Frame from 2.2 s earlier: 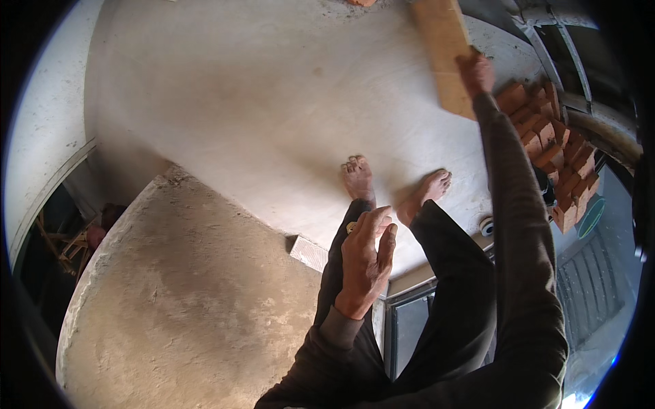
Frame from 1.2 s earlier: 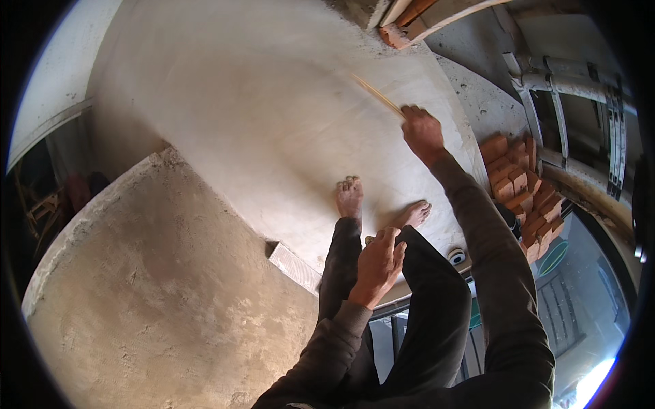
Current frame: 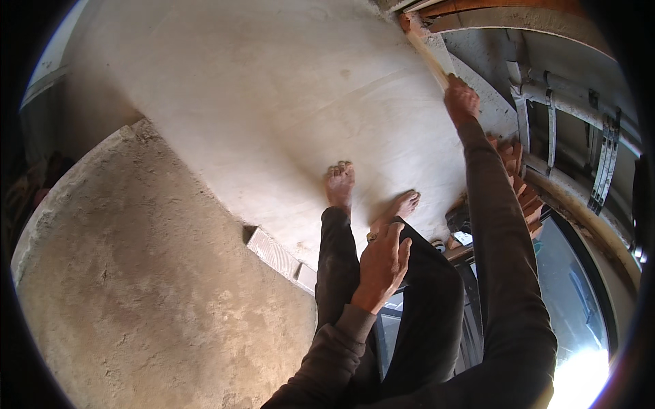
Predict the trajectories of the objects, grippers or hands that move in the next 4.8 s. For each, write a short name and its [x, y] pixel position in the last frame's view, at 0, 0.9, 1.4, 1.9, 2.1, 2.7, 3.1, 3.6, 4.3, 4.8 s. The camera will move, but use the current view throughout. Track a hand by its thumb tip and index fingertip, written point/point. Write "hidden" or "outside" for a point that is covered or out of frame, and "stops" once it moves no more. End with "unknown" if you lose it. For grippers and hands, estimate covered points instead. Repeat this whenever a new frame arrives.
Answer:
flat wooden board: [438, 70] [438, 97] [465, 78] [473, 112] [461, 146] [467, 135] [510, 137] [519, 195] [525, 209] [534, 160]
left hand: [408, 239]/[400, 227] [412, 234]/[406, 222] [429, 227]/[421, 213] [431, 228]/[423, 218] [428, 228]/[420, 218] [430, 221]/[419, 212] [429, 221]/[414, 208] [381, 280]/[369, 268] [397, 210]/[385, 190] [392, 181]/[375, 170]
right hand: [451, 84]/[448, 79] [449, 101]/[445, 97] [479, 89]/[476, 81] [482, 112]/[477, 105] [471, 140]/[464, 133] [474, 130]/[470, 126] [513, 151]/[517, 140] [528, 206]/[527, 190] [530, 223]/[531, 214] [535, 171]/[534, 171]

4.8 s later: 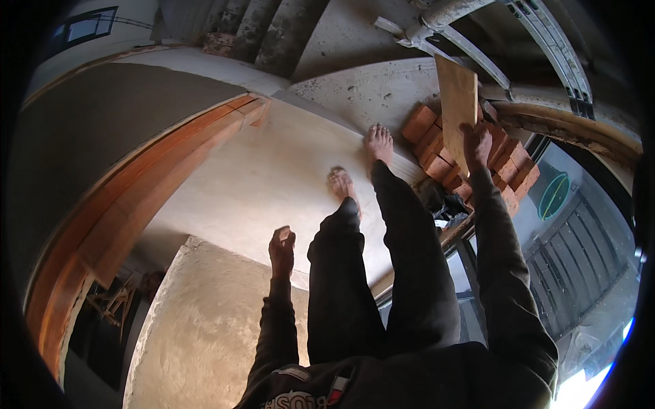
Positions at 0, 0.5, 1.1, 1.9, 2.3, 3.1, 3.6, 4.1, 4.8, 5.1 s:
flat wooden board: [457, 110] [441, 70] [433, 65] [442, 48] [402, 34] [411, 48] [368, 55] [397, 92] [352, 65] [388, 90]
left hand: [291, 234]/[287, 228] [282, 140]/[265, 140] [297, 125]/[270, 124] stops
right hand: [462, 126]/[468, 122] [447, 82]/[453, 75] [437, 76]/[442, 78] [411, 32]/[414, 28] [416, 30]/[427, 28] [417, 54]/[418, 51] [374, 57]/[379, 53] [400, 83]/[393, 82] [358, 54]/[363, 51] [388, 77]/[384, 77]

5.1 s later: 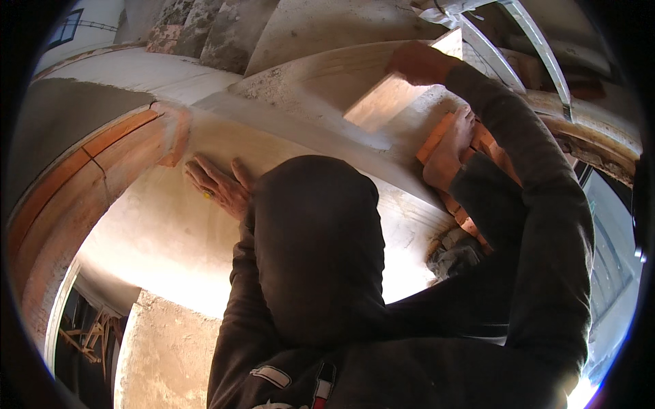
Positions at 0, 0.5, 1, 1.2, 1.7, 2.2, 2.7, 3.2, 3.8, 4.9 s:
flat wooden board: [397, 90] [376, 106] [352, 118] [330, 116] [287, 95] [303, 101] [313, 104] [276, 78] [294, 101] [281, 40]
right hand: [398, 68]/[390, 69] [386, 86]/[370, 77] [369, 116]/[361, 106] [346, 121]/[341, 112] [299, 91]/[295, 85] [315, 90]/[306, 76] [326, 104]/[320, 92] [289, 72]/[288, 58] [300, 80]/[301, 76] [295, 37]/[299, 28]

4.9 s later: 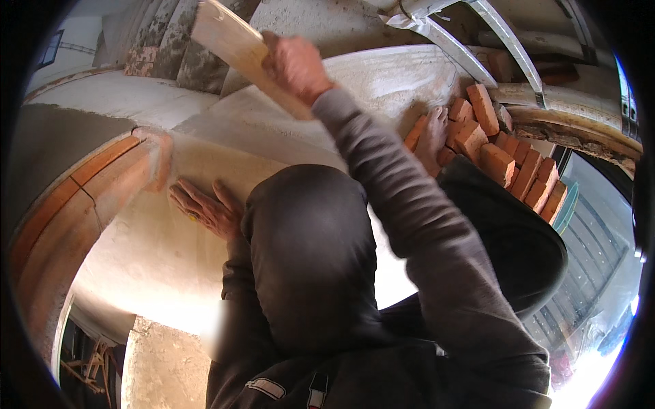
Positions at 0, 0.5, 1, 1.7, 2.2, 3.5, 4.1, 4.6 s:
flat wooden board: [254, 59] [351, 91] outside outside outside [271, 33] [260, 68] [260, 70]
right hand: [267, 56]/[271, 46] [358, 73]/[346, 71] unknown

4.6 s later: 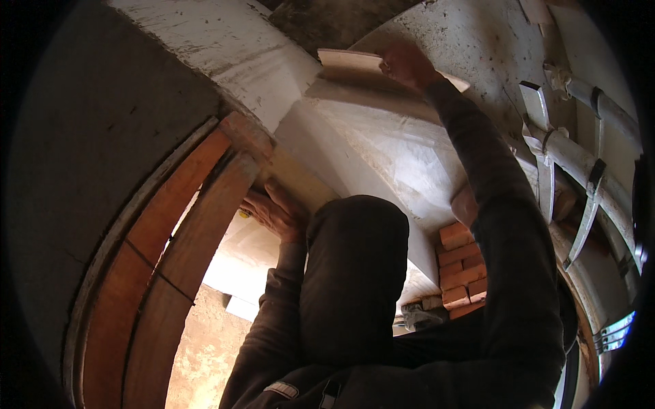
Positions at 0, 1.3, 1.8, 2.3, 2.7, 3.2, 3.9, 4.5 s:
flat wooden board: [381, 70] [376, 71] [382, 40] [410, 22] [464, 33] [492, 39] [447, 33] [421, 80]
right hand: [383, 63]/[384, 56] [379, 65]/[378, 57] [389, 41]/[384, 28] [419, 21]/[418, 16] [474, 9]/[479, 2] [487, 39]/[489, 40] [447, 18]/[448, 14] [429, 69]/[425, 63]

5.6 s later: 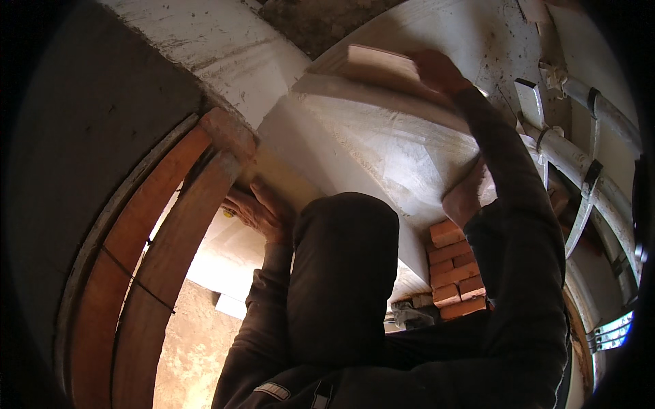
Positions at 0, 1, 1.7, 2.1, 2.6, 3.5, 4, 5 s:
flat wooden board: [409, 74] [410, 23] [481, 38] [466, 57] [511, 78] outside [466, 34] [436, 0]
right hand: [419, 67]/[406, 55] [421, 23]/[411, 9] [483, 45]/[490, 38] [457, 84]/[465, 78] [480, 87]/[491, 92] [406, 4]/outside [451, 62]/[471, 43] [432, 22]/[448, 3]

